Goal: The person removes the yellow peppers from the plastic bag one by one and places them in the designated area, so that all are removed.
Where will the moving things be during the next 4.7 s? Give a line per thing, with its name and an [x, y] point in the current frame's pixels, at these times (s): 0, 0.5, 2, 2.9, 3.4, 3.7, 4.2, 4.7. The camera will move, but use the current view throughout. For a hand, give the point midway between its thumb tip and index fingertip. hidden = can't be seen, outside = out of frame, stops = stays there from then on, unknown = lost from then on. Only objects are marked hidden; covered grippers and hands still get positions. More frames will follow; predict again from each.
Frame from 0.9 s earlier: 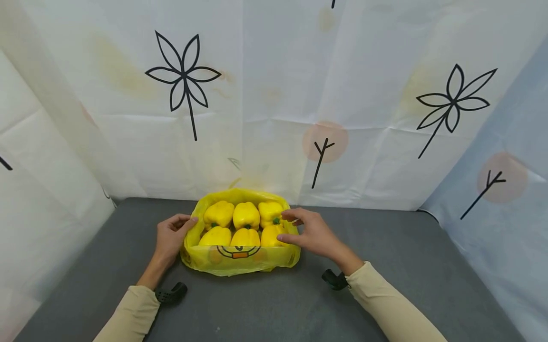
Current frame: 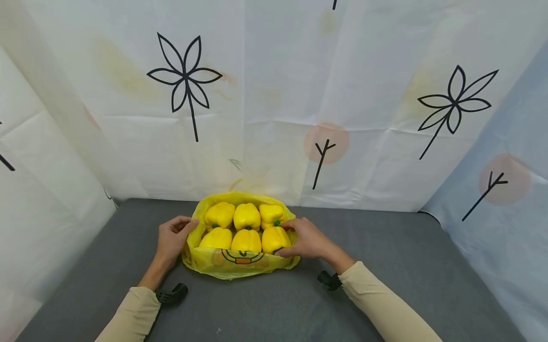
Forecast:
yellow bell pepper: [276, 240] [276, 241] [287, 221] [317, 217] stops
right hand: [277, 241] [278, 242] [286, 218] [318, 212] stops

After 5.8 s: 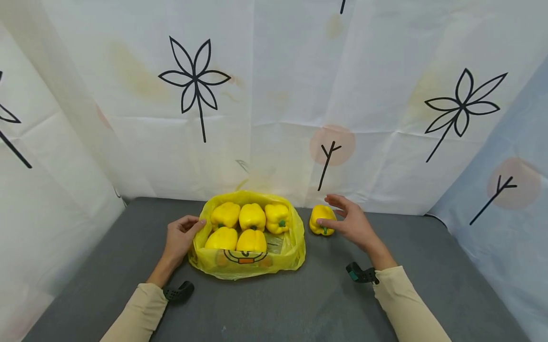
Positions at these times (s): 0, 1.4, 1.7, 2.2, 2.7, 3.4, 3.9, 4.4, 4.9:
yellow bell pepper: [252, 241] [252, 241] [252, 241] [252, 241] [251, 242] [251, 244] [256, 239] [267, 229] [284, 227]
right hand: [322, 209] [261, 230] [258, 234] [255, 240] [253, 243] [252, 245] [257, 237] [270, 225] [287, 223]

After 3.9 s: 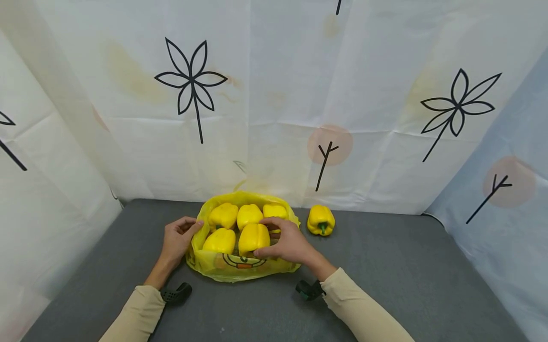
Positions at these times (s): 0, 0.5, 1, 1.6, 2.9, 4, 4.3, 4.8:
yellow bell pepper: [254, 239] [265, 230] [282, 227] [306, 225] [351, 223] [348, 221] stops
right hand: [255, 238] [268, 225] [285, 224] [311, 221] [356, 217] [351, 217] stops

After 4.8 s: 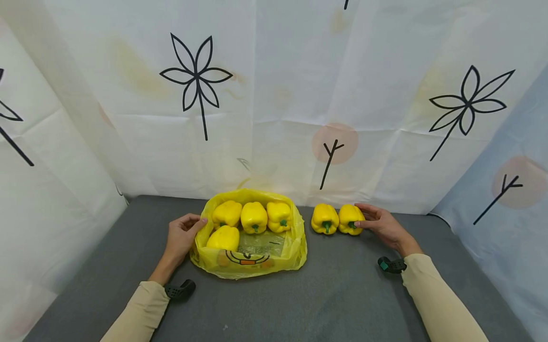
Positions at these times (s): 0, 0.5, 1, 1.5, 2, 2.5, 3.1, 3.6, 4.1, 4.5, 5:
right hand: [354, 213] [356, 213] [359, 210] [363, 207] [359, 207] [346, 209] [322, 209] [301, 210] [273, 213] [253, 221] [239, 228]

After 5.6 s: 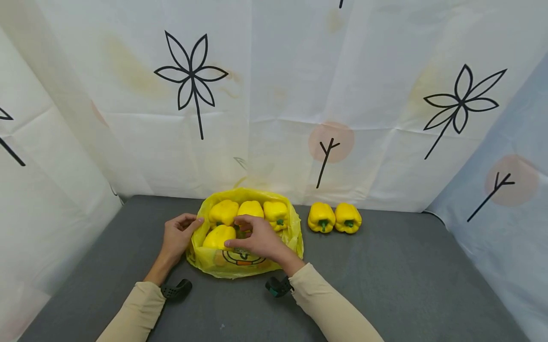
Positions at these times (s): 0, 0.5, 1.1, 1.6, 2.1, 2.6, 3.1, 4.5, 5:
yellow bell pepper: [220, 237] [220, 237] [219, 240] [219, 241] [219, 241] [223, 235] [232, 229] [280, 221] [302, 220]
right hand: [227, 233] [224, 236] [222, 239] [221, 241] [222, 242] [226, 233] [236, 226] [285, 218] [308, 217]

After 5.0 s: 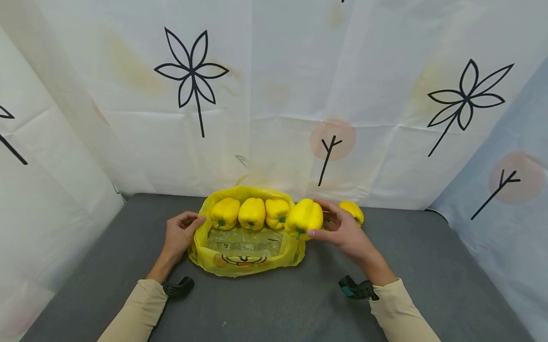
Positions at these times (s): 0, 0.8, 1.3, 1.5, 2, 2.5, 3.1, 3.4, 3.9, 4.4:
yellow bell pepper: [304, 219] [329, 212] [347, 207] [352, 207] [370, 208] [383, 212] [382, 218] [380, 219] [376, 220] [375, 218]
right hand: [310, 215] [336, 207] [353, 203] [357, 203] [376, 206] [391, 207] [389, 213] [385, 214] [381, 214] [380, 213]

